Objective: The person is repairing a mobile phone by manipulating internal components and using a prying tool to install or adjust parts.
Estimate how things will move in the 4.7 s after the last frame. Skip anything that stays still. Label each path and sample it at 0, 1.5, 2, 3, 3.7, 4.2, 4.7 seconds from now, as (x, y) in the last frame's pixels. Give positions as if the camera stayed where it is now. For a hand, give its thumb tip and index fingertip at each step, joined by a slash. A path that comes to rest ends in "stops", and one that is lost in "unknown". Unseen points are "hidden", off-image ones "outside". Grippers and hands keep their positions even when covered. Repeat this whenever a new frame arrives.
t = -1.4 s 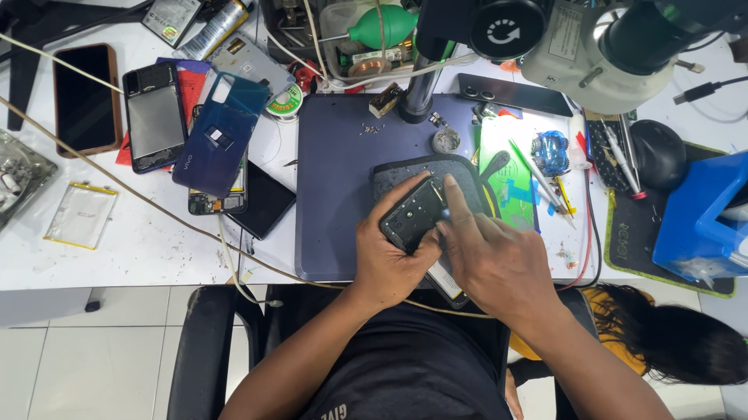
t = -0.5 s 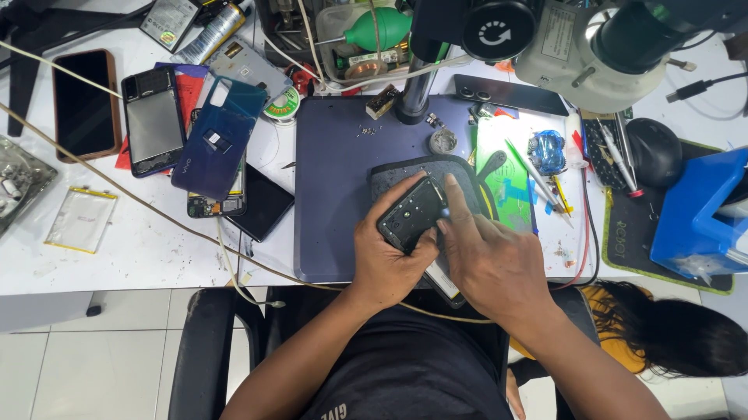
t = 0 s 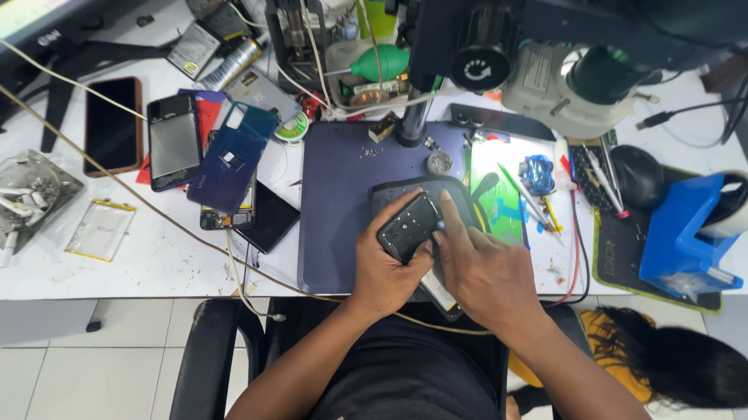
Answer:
opened phone with exposed battery: (421, 245) (446, 264) (435, 265) (419, 252) (421, 273) (425, 281) (429, 277)
blue corded soldering pen: (443, 229) (483, 264) (482, 267) (501, 259) (508, 260) (522, 258) (518, 251)
left hand: (425, 251)/(418, 198) (435, 195)/(433, 199) (415, 185)/(391, 198) (430, 232)/(429, 198) (440, 251)/(439, 209) (450, 255)/(442, 212) (449, 252)/(442, 212)
right hand: (441, 236)/(440, 192) (443, 246)/(457, 245) (441, 246)/(451, 243) (477, 211)/(472, 206) (482, 221)/(461, 200) (476, 227)/(463, 203) (483, 216)/(463, 201)

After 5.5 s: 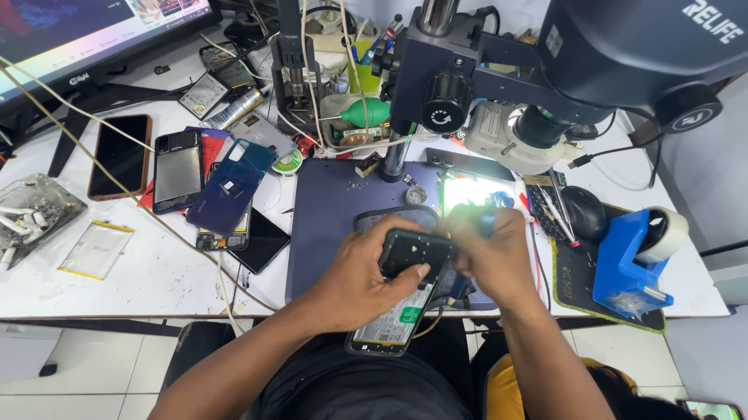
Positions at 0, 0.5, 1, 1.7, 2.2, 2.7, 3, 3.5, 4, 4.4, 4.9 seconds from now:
opened phone with exposed battery: (400, 294) (380, 280) (366, 274) (364, 274) (365, 272) (368, 279) stops
blue corded soldering pen: (470, 253) (489, 256) (433, 267) (419, 263) (420, 259) stops
left hand: (420, 271)/(425, 238) (403, 249)/(394, 228) (395, 247)/(390, 236) (394, 245)/(392, 231) (396, 246)/(395, 234) (397, 257)/(395, 243) (397, 258)/(394, 243) (395, 255)/(394, 227) stops
right hand: (438, 209)/(447, 247) (473, 210)/(468, 231) (426, 264)/(423, 235) (413, 262)/(414, 236) (415, 258)/(417, 233) (412, 253)/(412, 226) (410, 255)/(409, 225) (417, 254)/(418, 227) stops

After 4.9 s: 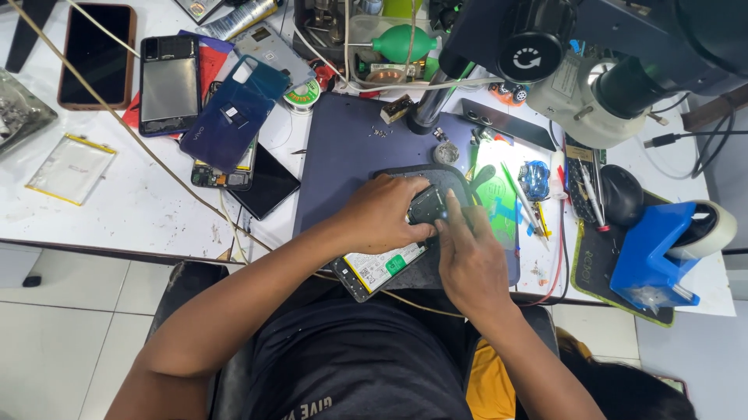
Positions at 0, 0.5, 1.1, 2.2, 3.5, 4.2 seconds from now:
opened phone with exposed battery: (390, 246) (392, 242) (392, 245) (422, 229) (396, 240) (396, 240)
blue corded soldering pen: (448, 224) (469, 244) (478, 261) (493, 262) (499, 257) (502, 258)
left hand: (424, 221)/(425, 189) (430, 220)/(431, 195) (447, 190)/(441, 191) (402, 226)/(400, 209) (386, 167)/(389, 154) (502, 127)/(509, 130)
right hand: (441, 224)/(448, 195) (441, 226)/(456, 194) (445, 226)/(459, 215) (478, 217)/(478, 207) (492, 231)/(489, 216) (495, 225)/(491, 220)

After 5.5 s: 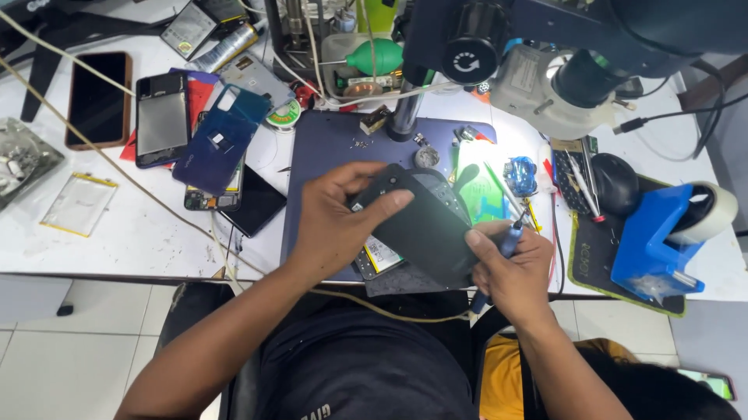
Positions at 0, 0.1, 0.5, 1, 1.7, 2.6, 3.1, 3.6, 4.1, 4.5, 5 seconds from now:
blue corded soldering pen: (496, 266) (484, 268) (459, 277) (430, 264) (419, 264) (430, 253) (423, 261) (421, 263) (407, 271) (396, 283) (443, 250)
black phone back cover: (421, 225) (414, 210) (402, 200) (400, 200) (393, 202) (391, 206) (391, 205) (391, 204) (393, 198) (388, 178) (382, 140)
left hand: (399, 191)/(389, 169) (410, 205)/(400, 191) (429, 221)/(425, 212) (388, 219)/(393, 222) (382, 218)/(383, 225) (375, 214)/(380, 223) (377, 216)/(381, 221) (373, 216)/(377, 221) (376, 213)/(381, 216) (382, 191)/(385, 188) (375, 165)/(387, 162)
right hand: (472, 231)/(474, 234) (470, 227)/(466, 237) (445, 239)/(429, 258) (419, 267)/(410, 235) (409, 269)/(403, 240) (420, 250)/(413, 227) (414, 260)/(405, 236) (413, 265)/(402, 241) (401, 273)/(391, 250) (389, 288)/(385, 258) (442, 250)/(427, 229)

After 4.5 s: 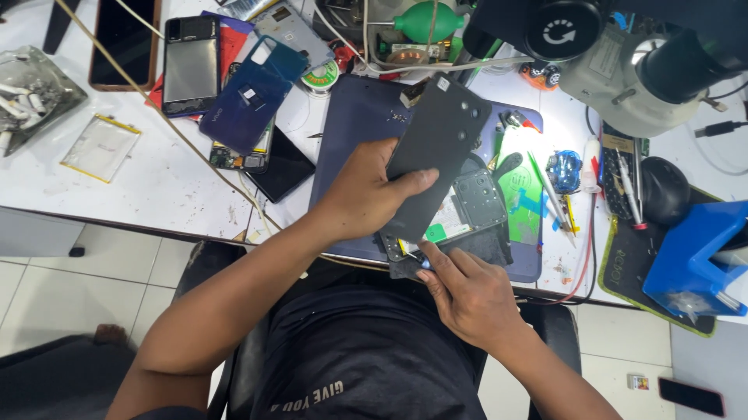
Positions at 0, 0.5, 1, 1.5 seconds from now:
blue corded soldering pen: (430, 270) (489, 243) (476, 245) (452, 255)
black phone back cover: (434, 159) (441, 116) (442, 123) (445, 126)
left hand: (434, 172)/(434, 169) (433, 142)/(444, 141) (440, 141)/(455, 150) (445, 156)/(457, 152)
right hand: (421, 274)/(421, 243) (489, 242)/(473, 218) (473, 244)/(463, 221) (449, 261)/(443, 233)

